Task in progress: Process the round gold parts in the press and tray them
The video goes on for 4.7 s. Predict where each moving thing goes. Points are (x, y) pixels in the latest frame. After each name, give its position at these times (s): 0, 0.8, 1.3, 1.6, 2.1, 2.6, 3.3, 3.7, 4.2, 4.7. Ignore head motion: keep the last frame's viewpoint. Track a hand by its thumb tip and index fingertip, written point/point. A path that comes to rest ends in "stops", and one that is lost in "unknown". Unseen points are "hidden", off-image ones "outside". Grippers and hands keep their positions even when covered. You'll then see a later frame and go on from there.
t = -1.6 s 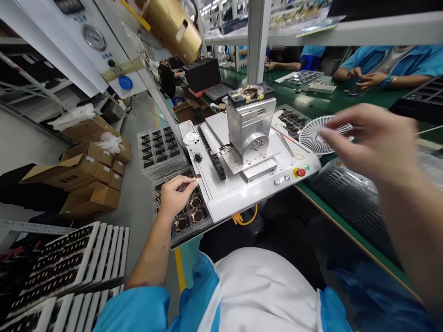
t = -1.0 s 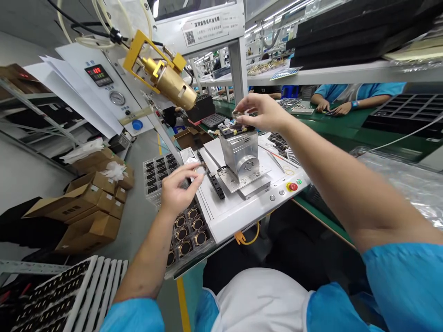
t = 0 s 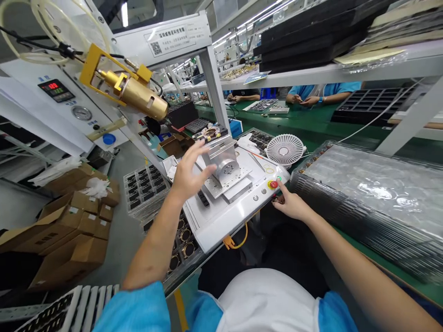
gold watch case: (276, 199) (263, 236) (253, 244) (251, 243) (252, 248) (252, 257) (242, 249) (241, 256) (259, 255) (256, 259)
round black watch screen: hidden outside outside outside (259, 221) (247, 221) (240, 225) (238, 228) (247, 219) (249, 225)
left hand: (217, 168)/(212, 152) (258, 243)/(257, 228) (255, 246)/(252, 234) (253, 247)/(250, 236) (249, 254)/(257, 227) (250, 270)/(247, 227) (242, 255)/(243, 226) (240, 266)/(239, 230) (269, 274)/(258, 231) (264, 276)/(258, 243)
right hand: (273, 202)/(275, 181) (254, 258)/(257, 223) (427, 164)/outside (422, 166)/outside (272, 230)/(260, 233) (254, 224)/(248, 220) (251, 191)/(257, 192) (250, 180)/(260, 177) (249, 224)/(249, 227) (249, 234)/(253, 227)

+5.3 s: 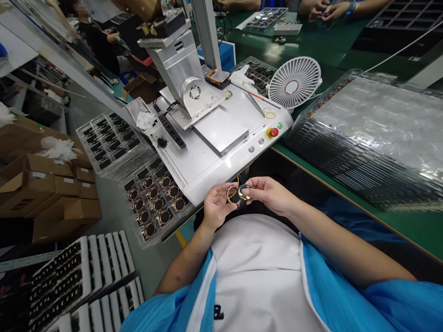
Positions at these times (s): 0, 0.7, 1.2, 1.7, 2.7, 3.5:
round black watch screen: (244, 192) (238, 198) (238, 199) (236, 199) (228, 191) (229, 190)
left hand: (237, 207)/(230, 186) (241, 214)/(231, 189) (242, 214)/(231, 190) (241, 211)/(229, 191) (234, 201)/(220, 178) (238, 198)/(219, 175)
right hand: (241, 197)/(246, 194) (235, 202)/(245, 191) (237, 202)/(244, 191) (229, 204)/(241, 196) (242, 122)/(253, 127) (229, 191)/(238, 192)

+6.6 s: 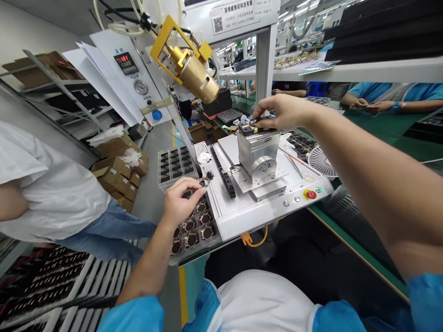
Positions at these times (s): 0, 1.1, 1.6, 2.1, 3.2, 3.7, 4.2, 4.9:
gold watch case: (258, 122) (310, 213) (308, 222) (303, 235) (282, 247) (296, 256) (283, 259) (266, 247)
gold watch case: (203, 184) (253, 129) stops
round black watch screen: hidden hidden hidden hidden outside (383, 237) (291, 234) (271, 230)
left hand: (203, 188)/(201, 191) (271, 147)/(265, 128) unknown
right hand: (256, 123)/(258, 118) (306, 213)/(312, 194) unknown

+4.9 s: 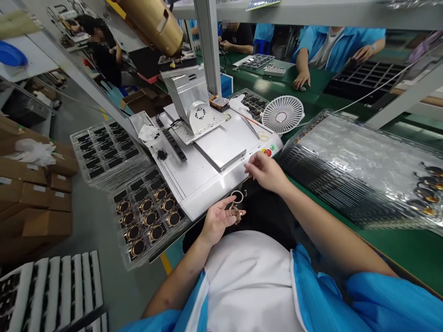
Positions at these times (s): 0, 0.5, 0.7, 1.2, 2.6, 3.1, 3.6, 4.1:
gold watch case: (235, 215) (234, 223) (250, 224) (250, 223) (238, 213) (236, 214) (235, 210) (228, 206)
round black watch screen: (237, 196) (226, 195) (241, 189) (249, 193) (239, 212) (237, 214) (235, 209) (229, 205)
left hand: (236, 219)/(235, 198) (242, 234)/(227, 198) (256, 236)/(246, 198) (254, 239)/(250, 207) (241, 228)/(231, 204) (240, 227)/(230, 204) (239, 222)/(228, 203) (235, 216)/(223, 195)
right hand: (241, 166)/(248, 168) (240, 173)/(247, 175) (241, 198)/(237, 191) (247, 200)/(248, 196) (238, 216)/(245, 204) (232, 215)/(242, 205) (229, 213)/(241, 212) (240, 144)/(251, 149)

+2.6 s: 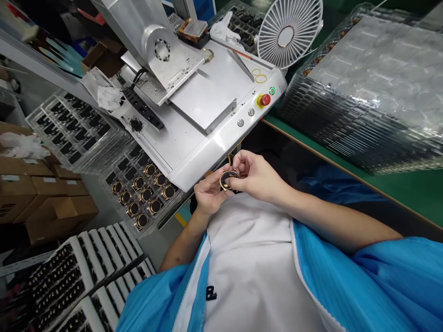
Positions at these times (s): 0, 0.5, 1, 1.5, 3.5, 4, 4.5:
gold watch case: (228, 181) (227, 182) (225, 178) (216, 175) hidden hidden hidden
round black watch screen: (229, 179) (227, 181) (225, 177) (218, 174) hidden hidden hidden
left hand: (233, 195)/(219, 171) (232, 194)/(218, 172) (231, 189)/(217, 171) (226, 184)/(209, 163) (235, 182)/(234, 175) (159, 179)/(152, 170) (158, 175)/(159, 176)
right hand: (228, 183)/(235, 170) (221, 184)/(233, 170) (214, 183)/(232, 178) (225, 93)/(240, 99) unknown

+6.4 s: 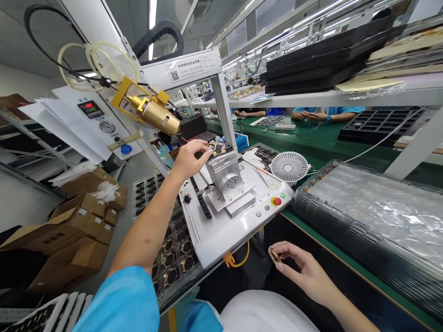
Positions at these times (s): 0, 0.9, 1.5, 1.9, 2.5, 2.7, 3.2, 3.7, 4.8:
gold watch case: (275, 255) (281, 215) (275, 239) (275, 260) (265, 264) (262, 267) (251, 267) (255, 276) (238, 272)
round black watch screen: hidden hidden hidden outside outside outside (257, 243) (255, 239) (235, 245)
left hand: (210, 152)/(208, 156) (223, 207)/(222, 185) (257, 265)/(257, 250) (271, 264)/(270, 248) (265, 266)/(263, 254) (264, 268)/(263, 256) (246, 272)/(258, 247) (254, 285)/(256, 244) (234, 280)/(241, 245)
right hand: (277, 261)/(273, 256) (278, 218)/(278, 198) (273, 245)/(272, 221) (278, 271)/(281, 243) outside (439, 215)/outside (270, 248)/(264, 245) (262, 239)/(261, 235) (254, 194)/(260, 194)

